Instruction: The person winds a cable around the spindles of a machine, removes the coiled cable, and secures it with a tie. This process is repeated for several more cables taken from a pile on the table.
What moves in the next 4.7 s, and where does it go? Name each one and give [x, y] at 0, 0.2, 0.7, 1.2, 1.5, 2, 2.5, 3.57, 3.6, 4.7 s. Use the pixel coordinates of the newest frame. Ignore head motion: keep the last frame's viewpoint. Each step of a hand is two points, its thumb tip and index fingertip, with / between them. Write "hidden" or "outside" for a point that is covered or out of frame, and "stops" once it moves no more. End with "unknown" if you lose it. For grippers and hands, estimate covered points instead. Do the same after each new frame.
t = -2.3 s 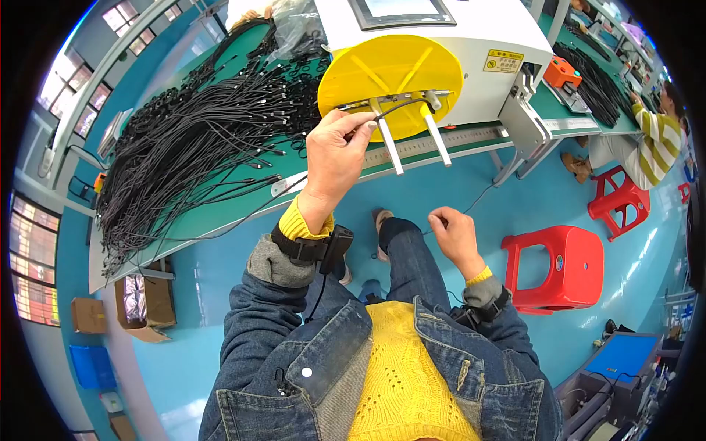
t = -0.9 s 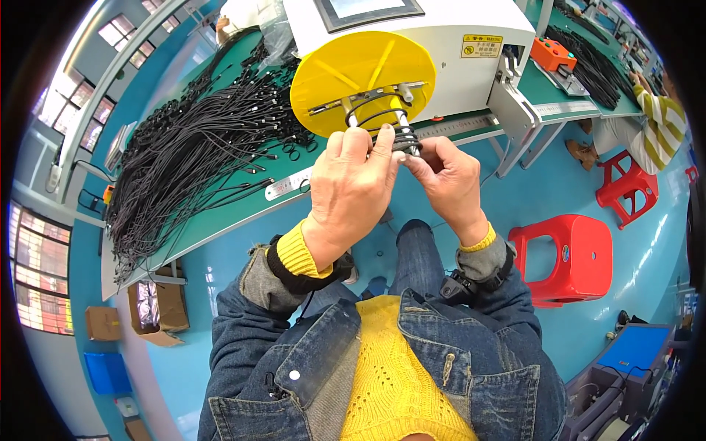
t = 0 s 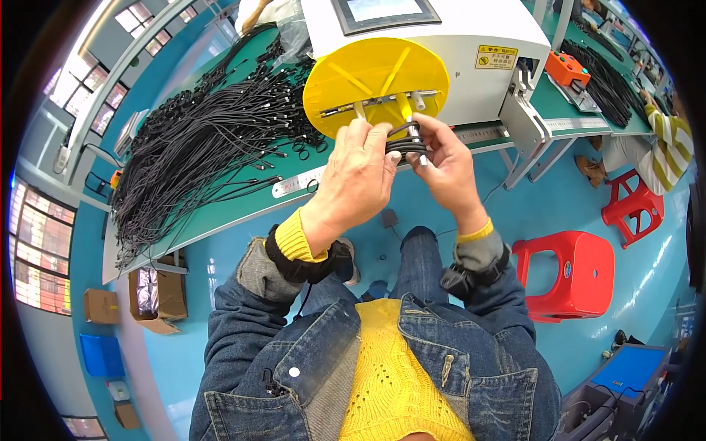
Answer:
black cable: [399, 144] [404, 143] [406, 216] [358, 263] [361, 263] [354, 269] [353, 270] [315, 239] [314, 239] [350, 255]
black elastic tie: [312, 185] [312, 185] [312, 185] [312, 185] [312, 185] [312, 185] [312, 185] [333, 252] [335, 257] hidden
left hand: [394, 155]/[379, 117] [399, 157]/[388, 140] [405, 235]/[390, 220] [371, 252]/[372, 267] [376, 257]/[373, 271] [366, 278]/[362, 284] [363, 286]/[364, 291] [334, 244]/[335, 243] [335, 245]/[336, 244] [356, 275]/[367, 266]
right hand: [406, 158]/[415, 117] [405, 150]/[416, 125] [414, 216]/[422, 202] [363, 250]/[365, 240] [366, 253]/[369, 241] [351, 267]/[354, 259] [358, 263]/[360, 259] [343, 256]/[340, 257] [346, 261]/[341, 261] [361, 253]/[361, 248]

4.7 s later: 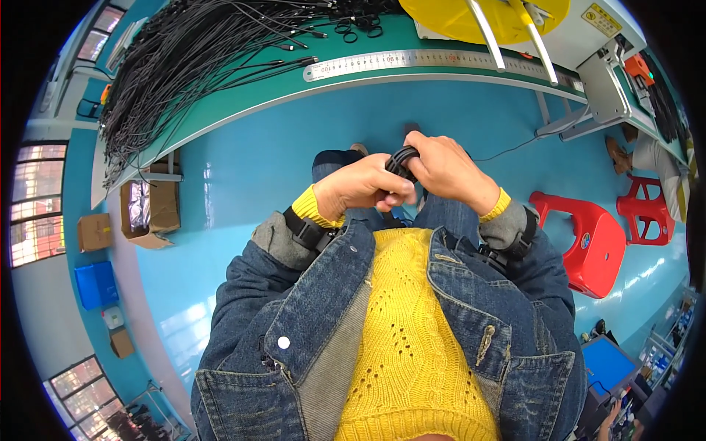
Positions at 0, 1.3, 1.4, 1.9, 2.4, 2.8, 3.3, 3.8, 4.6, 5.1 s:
left hand: [408, 188]/[419, 179] [392, 162]/[388, 154] [392, 161]/[387, 155] [403, 167]/[390, 165] [419, 187]/[407, 190] [408, 167]/[407, 180] [404, 182]/[406, 163] [398, 173]/[399, 163] [405, 184]/[408, 182] [409, 178]/[410, 178]
right hand: [414, 162]/[412, 156] [419, 146]/[414, 151] [422, 145]/[418, 146] [418, 148]/[416, 144] [409, 163]/[405, 159] [408, 163]/[408, 157] [399, 148]/[411, 154] [411, 125]/[421, 158] [408, 137]/[415, 166] [418, 136]/[420, 164]

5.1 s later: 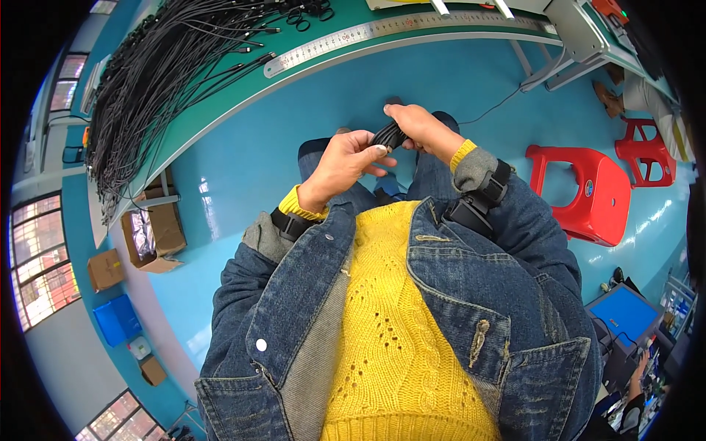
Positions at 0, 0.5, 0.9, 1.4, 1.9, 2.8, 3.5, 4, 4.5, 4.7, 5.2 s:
black cable: [388, 137] [388, 135] [381, 127] [383, 134] [383, 141] [374, 137] hidden hidden hidden hidden hidden
black cable: hidden hidden hidden hidden hidden hidden hidden [190, 108] [261, 140] [342, 110] outside
left hand: [387, 152]/[389, 151] [386, 148]/[384, 148] [379, 130]/[371, 127] [384, 145]/[384, 136] [391, 149]/[391, 144] [395, 162]/[386, 159] [124, 59]/[132, 51] [184, 91]/[185, 86] [286, 130]/[289, 118] [333, 116]/[338, 106] outside
right hand: [389, 108]/[397, 135] [393, 106]/[398, 134] [396, 99]/[397, 130] [387, 100]/[402, 128] [386, 121]/[391, 126] [366, 106]/[383, 127] [412, 138]/[419, 151] [409, 136]/[415, 147] [439, 80]/[413, 76] [459, 113]/[454, 82] outside

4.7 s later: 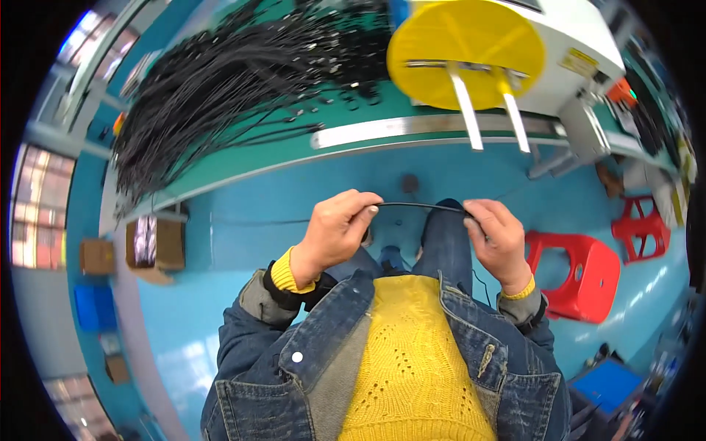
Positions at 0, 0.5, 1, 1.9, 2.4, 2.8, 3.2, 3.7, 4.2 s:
black cable: [381, 205] [437, 86] [421, 93] [481, 111] [498, 113] [491, 124] [495, 124] [508, 202] [404, 224]
left hand: [373, 209]/[379, 202] [435, 93]/[436, 88] [434, 96]/[436, 88] [450, 137]/[454, 113] [489, 141]/[507, 104] [479, 129]/[473, 74] [487, 142]/[481, 105] [495, 207]/[485, 189] [423, 222]/[422, 225]
right hand: [471, 221]/[473, 196] [512, 113]/[516, 106] [501, 168]/[502, 167] [469, 227]/[467, 229] [503, 144]/[507, 139] [488, 136]/[518, 88] [482, 140]/[505, 105] [503, 191]/[519, 177] [413, 220]/[414, 207]

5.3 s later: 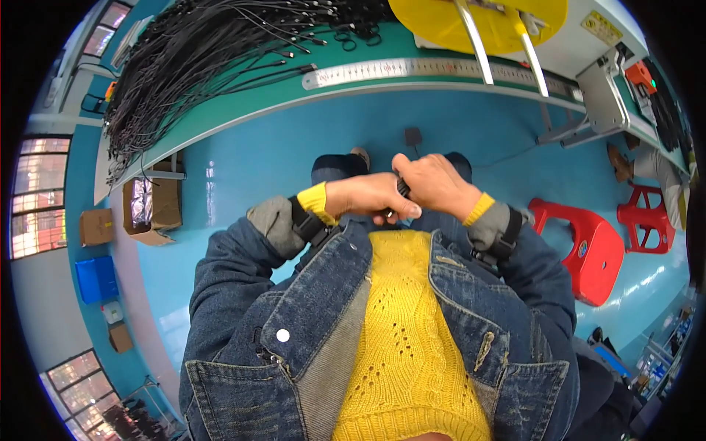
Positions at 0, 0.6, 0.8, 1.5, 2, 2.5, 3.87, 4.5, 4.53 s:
black cable: [402, 190] [351, 161] [328, 139] [386, 155] [365, 155] [371, 160] [380, 169] stops
black elastic tie: [374, 40] [374, 40] [382, 60] [413, 168] [382, 163] [392, 184] [404, 181] [411, 183] [410, 184]
left hand: [418, 208]/[409, 213] [366, 175]/[366, 180] [346, 146]/[348, 149] [408, 165]/[405, 166] [385, 163]/[383, 164] [391, 170]/[391, 172] [398, 179]/[400, 177] [404, 181]/[404, 179] [404, 181]/[404, 179]
right hand: [407, 182]/[406, 170] [368, 159]/[362, 148] [351, 54]/[352, 48] [413, 171]/[412, 177] [394, 166]/[392, 173] [397, 184]/[392, 191] [401, 189]/[391, 170] [406, 191]/[397, 171] [406, 191]/[397, 170]

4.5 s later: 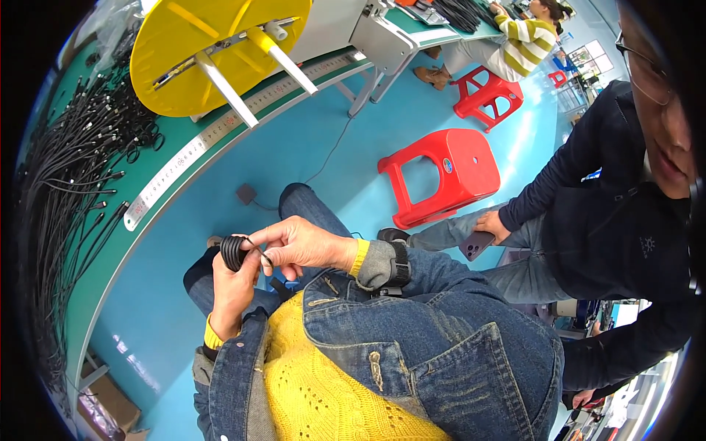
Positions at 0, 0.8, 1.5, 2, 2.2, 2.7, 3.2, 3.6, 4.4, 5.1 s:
black cable: [234, 254] [235, 254] [237, 247] [196, 279] [190, 258] [247, 253] [264, 255] [242, 254] [244, 257] [259, 252]
black elastic tie: [259, 251] [267, 237] [249, 225] [149, 202] [214, 209] [244, 246] [274, 277] [260, 245] hidden hidden
left hand: [255, 249]/[254, 247] [260, 251]/[256, 254] [254, 243]/[252, 248] [213, 263]/[218, 273] [210, 247]/[212, 256] [270, 250]/[252, 242] [285, 256]/[265, 211] [218, 253]/[252, 231] [281, 275]/[278, 256] [284, 267]/[278, 257]
right hand: [262, 258]/[243, 246] [271, 248]/[253, 229] [260, 240]/[238, 218] [163, 209]/[127, 177] [219, 215]/[193, 194] [263, 264]/[222, 229] [277, 272]/[262, 238] [272, 241]/[256, 237] [232, 266]/[250, 246] [239, 232]/[260, 227]

